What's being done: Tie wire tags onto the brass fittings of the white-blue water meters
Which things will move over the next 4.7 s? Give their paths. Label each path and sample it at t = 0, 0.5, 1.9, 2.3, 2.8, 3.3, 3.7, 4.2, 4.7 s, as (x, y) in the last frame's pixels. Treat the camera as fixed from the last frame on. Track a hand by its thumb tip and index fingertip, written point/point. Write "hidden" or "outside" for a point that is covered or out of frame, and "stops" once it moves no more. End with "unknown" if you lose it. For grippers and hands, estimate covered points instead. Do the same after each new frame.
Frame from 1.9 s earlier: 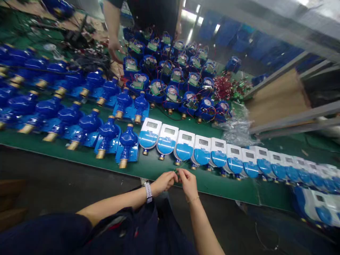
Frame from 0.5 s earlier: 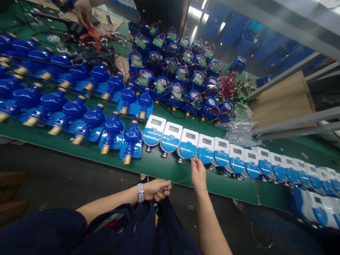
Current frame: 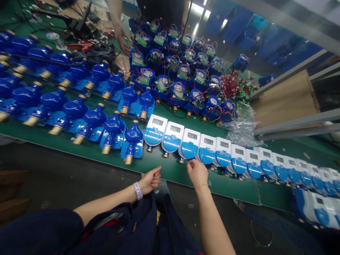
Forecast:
thin wire tag with small seal: (185, 160) (183, 160) (189, 162) (186, 160) (184, 165) (181, 180) stops
left hand: (161, 166)/(156, 175) (179, 159)/(178, 161) (188, 160)/(183, 163) (183, 159)/(181, 160) (182, 164)/(180, 165) (182, 178)/(180, 179) (183, 176)/(181, 175) (182, 176)/(181, 176) (182, 173)/(179, 178)
right hand: (190, 163)/(189, 165) (190, 161)/(190, 164) (193, 163)/(193, 165) (189, 160)/(189, 163) (186, 166)/(185, 168) (182, 181)/(181, 178) stops

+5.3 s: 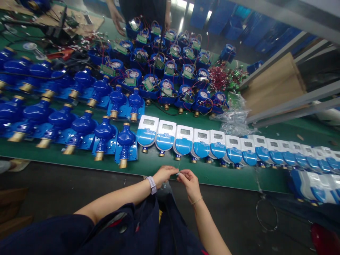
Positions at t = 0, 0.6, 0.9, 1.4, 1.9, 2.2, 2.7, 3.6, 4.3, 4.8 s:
thin wire tag with small seal: (179, 172) (177, 172) (179, 168) (176, 166) (177, 163) (177, 165) (179, 161) (179, 159) stops
left hand: (180, 169)/(176, 173) (177, 171)/(173, 174) (179, 169)/(174, 173) (178, 166)/(173, 171) (178, 165)/(172, 168) (177, 168)/(172, 171) (178, 162)/(175, 167) (180, 159)/(178, 165) (180, 157)/(177, 162) (179, 158)/(177, 160)
right hand: (180, 174)/(181, 173) (179, 172)/(179, 172) (180, 164)/(181, 174) (177, 166)/(178, 172) unknown

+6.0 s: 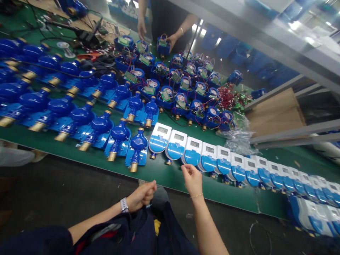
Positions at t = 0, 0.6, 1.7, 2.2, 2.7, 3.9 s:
thin wire tag with small seal: (180, 166) (175, 161) (169, 170) (169, 182) (171, 178) (171, 178)
left hand: (155, 180)/(155, 190) (162, 157)/(164, 162) (168, 166)/(166, 167) (170, 176)/(167, 178) (170, 172)/(168, 173) (171, 175)/(170, 176)
right hand: (183, 166)/(182, 168) (180, 161)/(183, 163) (171, 170)/(171, 170) (172, 181)/(167, 179) (169, 181)/(170, 178) (167, 180)/(170, 184)

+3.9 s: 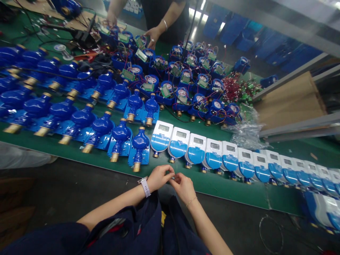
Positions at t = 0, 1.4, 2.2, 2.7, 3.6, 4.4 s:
thin wire tag with small seal: (174, 176) (174, 179) (175, 171) (173, 167) (174, 164) (174, 162)
left hand: (174, 174)/(173, 175) (172, 177)/(166, 181) (174, 172)/(169, 177) (174, 168)/(170, 173) (174, 166)/(171, 171) (175, 161)/(172, 166)
right hand: (170, 179)/(174, 183) (174, 181)/(174, 177) (176, 168)/(176, 178) (174, 167)/(174, 175) (176, 159)/(177, 170) (175, 162)/(175, 168)

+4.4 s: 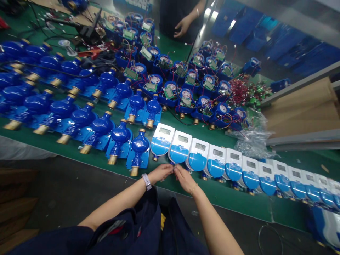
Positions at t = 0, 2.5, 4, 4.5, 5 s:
thin wire tag with small seal: hidden (159, 168) (159, 163) (158, 161) (155, 159)
right hand: (175, 168)/(175, 174) (160, 169)/(160, 173) (161, 163)/(164, 171) (160, 161)/(163, 169) (156, 157)/(155, 161)

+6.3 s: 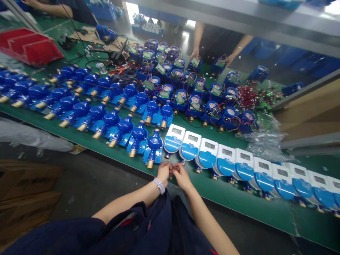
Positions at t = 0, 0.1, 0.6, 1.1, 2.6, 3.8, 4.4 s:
thin wire tag with small seal: (171, 169) (170, 172) (170, 177) (171, 174) (170, 172) (171, 171) (171, 166)
left hand: (172, 161)/(171, 165) (171, 163)/(170, 166) (170, 166)/(168, 167) (169, 169)/(169, 172) (170, 167)/(171, 168) (172, 171)/(168, 177) (172, 167)/(168, 174)
right hand: (174, 171)/(172, 168) (172, 175)/(171, 171) (168, 179)/(170, 174) (173, 173)/(173, 172) (171, 172)/(171, 170) (172, 166)/(174, 176) unknown

